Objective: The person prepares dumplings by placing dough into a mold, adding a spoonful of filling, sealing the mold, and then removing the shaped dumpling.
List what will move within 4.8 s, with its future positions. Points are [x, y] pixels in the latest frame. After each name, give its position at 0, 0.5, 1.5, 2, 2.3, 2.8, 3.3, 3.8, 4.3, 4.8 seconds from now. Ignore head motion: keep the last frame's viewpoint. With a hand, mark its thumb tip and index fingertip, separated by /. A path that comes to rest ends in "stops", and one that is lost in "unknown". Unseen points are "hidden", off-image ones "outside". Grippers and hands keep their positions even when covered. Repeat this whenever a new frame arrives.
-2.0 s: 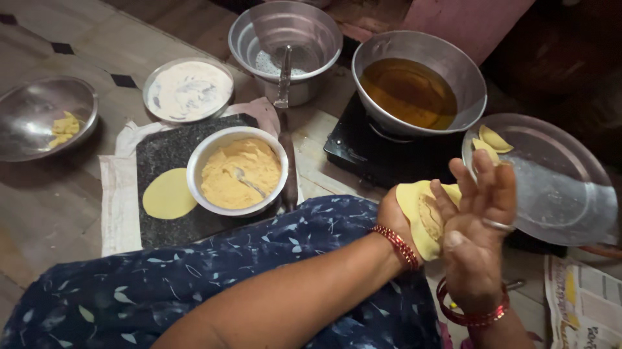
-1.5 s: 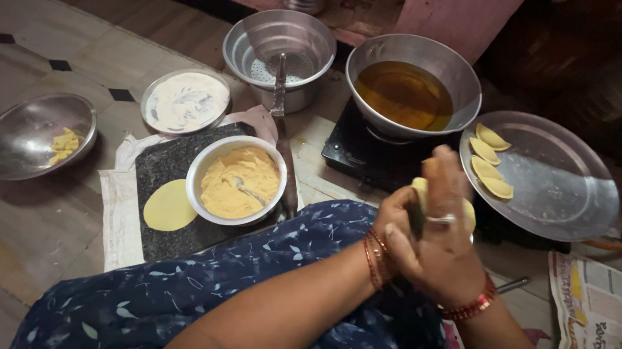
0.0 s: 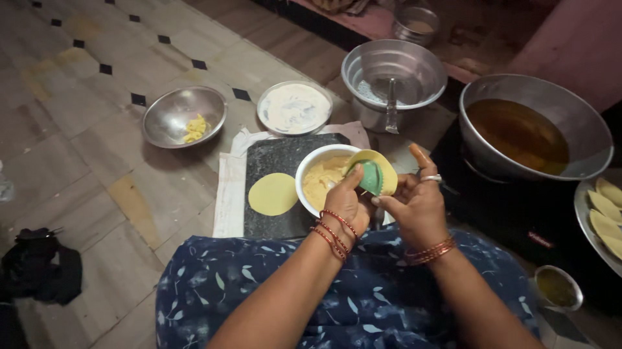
green dumpling mold: [368, 177] [370, 195] [343, 235] [313, 232] [321, 201] [318, 184] [329, 194] [334, 189] [338, 187] [332, 183]
yellow dough wrapper / dumpling: [375, 167] [374, 178] hidden hidden hidden hidden hidden hidden [343, 182] [329, 177]
yellow dough trimming: hidden [386, 178] [374, 198] [356, 193] [277, 56] [213, 122] stops
left hand: [357, 165]/[365, 163] [361, 179]/[376, 179] [335, 224]/[362, 222] [297, 221]/[330, 215] [308, 190]/[325, 189] [300, 173]/[314, 172] [322, 193]/[335, 187] [335, 180]/[340, 184] [334, 201]/[336, 179] [323, 187]/[325, 172]
right hand: [376, 200]/[412, 148] [386, 187]/[415, 148] [366, 178]/[355, 183] [326, 169]/[325, 176] [243, 39]/[244, 40] [362, 133]/[364, 133] [316, 181]/[340, 139] [356, 174]/[345, 166] [355, 168]/[356, 152] [358, 172]/[357, 163]

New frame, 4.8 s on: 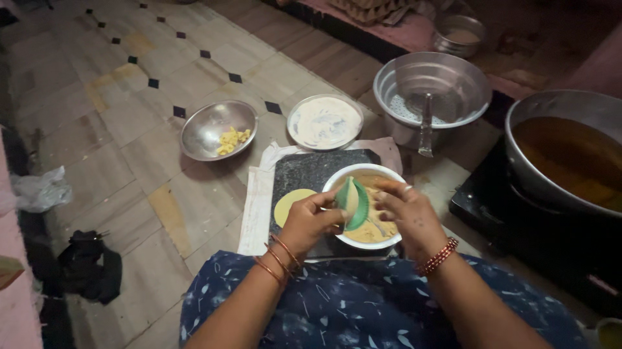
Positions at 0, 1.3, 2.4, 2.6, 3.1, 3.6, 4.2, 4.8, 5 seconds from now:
green dumpling mold: [353, 205] [407, 189] [448, 211] [428, 215] [456, 223] [351, 209] [287, 201] [239, 173] [235, 175]
yellow dough wrapper / dumpling: [350, 199] outside outside outside hidden hidden hidden hidden hidden
left hand: [342, 211]/[346, 194] [382, 193]/[400, 182] [385, 224]/[397, 219] [354, 215]/[365, 207] [356, 218]/[366, 208] [364, 210]/[358, 192] [274, 177]/[302, 166] [219, 170]/[241, 152] [214, 173]/[228, 157]
right hand: [380, 195]/[379, 184] outside [507, 237]/[492, 221] [443, 213]/[422, 196] [468, 231]/[450, 212] [368, 197]/[362, 200] [299, 187]/[304, 192] [310, 178]/[310, 178] [311, 186]/[313, 186]

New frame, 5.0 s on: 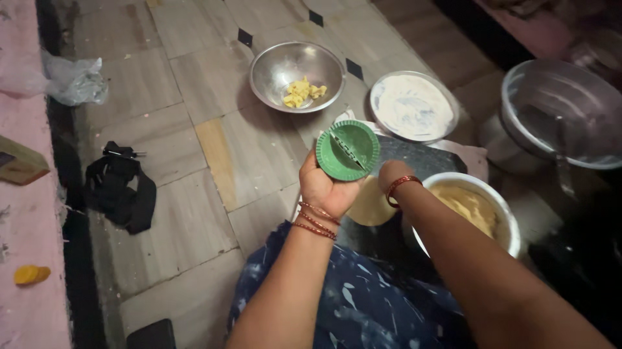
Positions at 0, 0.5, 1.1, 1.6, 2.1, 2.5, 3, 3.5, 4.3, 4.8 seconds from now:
green dumpling mold: [347, 150] [340, 151] [342, 156] [363, 190] hidden hidden hidden hidden hidden hidden
yellow dough wrapper / dumpling: [370, 202] [370, 202] [371, 203] [412, 190] [429, 275] outside [487, 303] [460, 210] [447, 193] [438, 192]
metal spoon: [461, 243] [461, 243] [461, 243] [461, 243] [461, 243] [461, 243] [461, 243] [445, 223] [446, 234] [480, 232]
left hand: [320, 138]/[344, 125] [315, 136]/[335, 123] [315, 139]/[337, 126] [343, 175]/[366, 165] [397, 202]/[434, 201] [449, 248]/[500, 269] [473, 272]/[483, 243] [455, 202]/[452, 185] [451, 195]/[448, 184] [446, 191]/[443, 180]
right hand: [385, 176]/[385, 176] [390, 178]/[395, 176] [379, 183]/[384, 182] [421, 160]/[414, 159] [460, 284]/[435, 268] [459, 240]/[442, 252] [489, 246]/[500, 244] [461, 227]/[459, 226] [447, 237]/[448, 233] [483, 239]/[477, 238]

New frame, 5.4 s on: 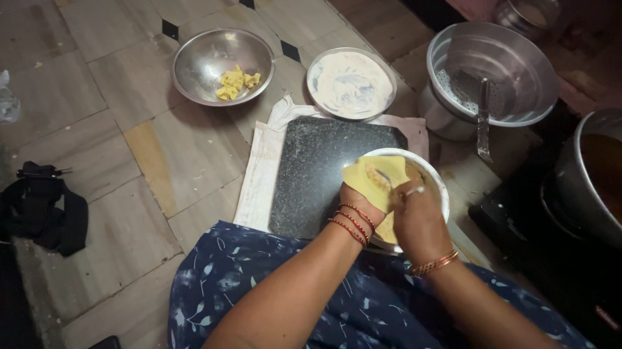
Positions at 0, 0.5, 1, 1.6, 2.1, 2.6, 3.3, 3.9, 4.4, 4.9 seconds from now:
yellow dough wrapper / dumpling: [375, 179] [370, 176] [357, 170] [370, 179] [374, 184] [385, 190] [394, 205] [516, 253] outside outside
metal spoon: [389, 182] [414, 179] [393, 212] [415, 182] [387, 186] [418, 214] [409, 215] [402, 215] stops
left hand: [361, 162]/[380, 157] [354, 160]/[372, 155] [341, 153]/[359, 146] [355, 162]/[376, 157] [358, 162]/[375, 158] [369, 169]/[390, 164] [389, 177]/[416, 177] [515, 217]/[543, 226] outside outside
right hand: [400, 201]/[400, 192] [417, 194]/[419, 186] [398, 217]/[394, 214] [424, 190]/[421, 188] [400, 201]/[401, 191] [435, 210]/[437, 209] [430, 219]/[419, 173] outside outside outside

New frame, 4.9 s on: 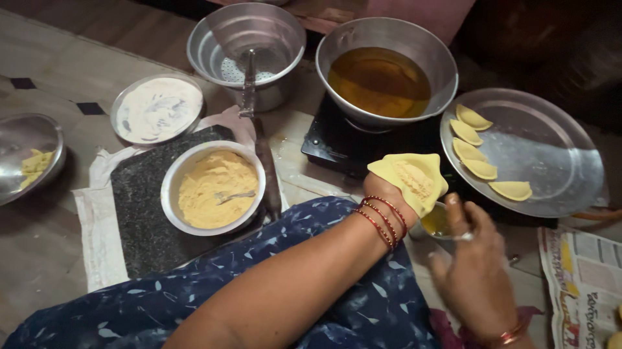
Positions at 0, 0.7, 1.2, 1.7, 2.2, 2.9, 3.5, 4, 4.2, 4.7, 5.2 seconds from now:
green dumpling mold: hidden hidden hidden hidden hidden [345, 171] [280, 164] [242, 173] [234, 176] [240, 201] [240, 251]
yellow dough wrapper / dumpling: [411, 179] [418, 199] [404, 180] [399, 180] [390, 180] [343, 150] [273, 145] [240, 161] [233, 163] [239, 181] hidden
yellow dough trimming: hidden hidden hidden hidden hidden hidden hidden hidden hidden [297, 161] [288, 180]
left hand: [395, 156]/[416, 156] [404, 169]/[431, 173] [390, 153]/[417, 155] [380, 154]/[408, 152] [373, 160]/[394, 160] [330, 144]/[330, 132] [262, 146]/[257, 138] [232, 170]/[231, 166] [219, 167]/[224, 162] [228, 188]/[242, 182] [231, 241]/[245, 237]
right hand: [433, 257]/[454, 198] [451, 227]/[441, 181] [460, 212]/[428, 173] [448, 227]/[450, 175] [373, 211]/[394, 132] [346, 175]/[397, 128] [280, 175]/[314, 139] [252, 183]/[280, 153] [242, 200]/[267, 152] [258, 186]/[276, 147] [235, 202]/[230, 178]

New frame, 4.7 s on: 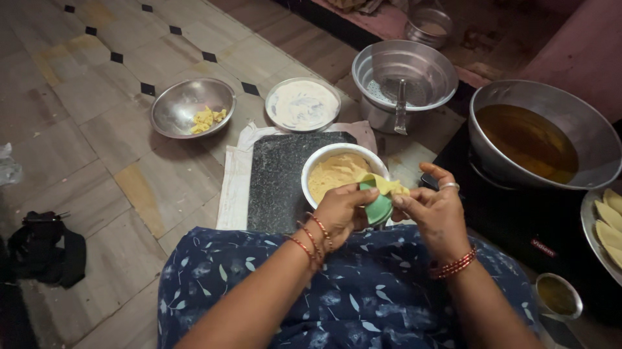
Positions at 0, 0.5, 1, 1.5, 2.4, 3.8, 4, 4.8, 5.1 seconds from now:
green dumpling mold: [376, 204] [369, 246] [285, 192] [273, 177] [351, 180] [356, 152] [350, 136] [351, 146] [326, 139]
yellow dough wrapper / dumpling: [382, 186] hidden hidden hidden hidden [370, 163] [373, 160] outside outside
yellow dough trimming: [394, 187] [377, 201] [270, 73] [181, 121] [181, 121] [181, 121] [181, 121] hidden hidden
left hand: [373, 189]/[382, 188] [368, 234]/[374, 236] [276, 185]/[289, 177] [274, 176]/[291, 171] [350, 199]/[348, 176] [364, 176]/[351, 151] [359, 157]/[343, 139] [343, 168]/[340, 152] [318, 148]/[316, 142]
right hand: [398, 197]/[421, 169] [370, 203]/[371, 181] [246, 81]/[244, 62] [252, 193]/[262, 139] [370, 172]/[370, 157] [382, 165]/[368, 160] [390, 160]/[376, 156] outside outside

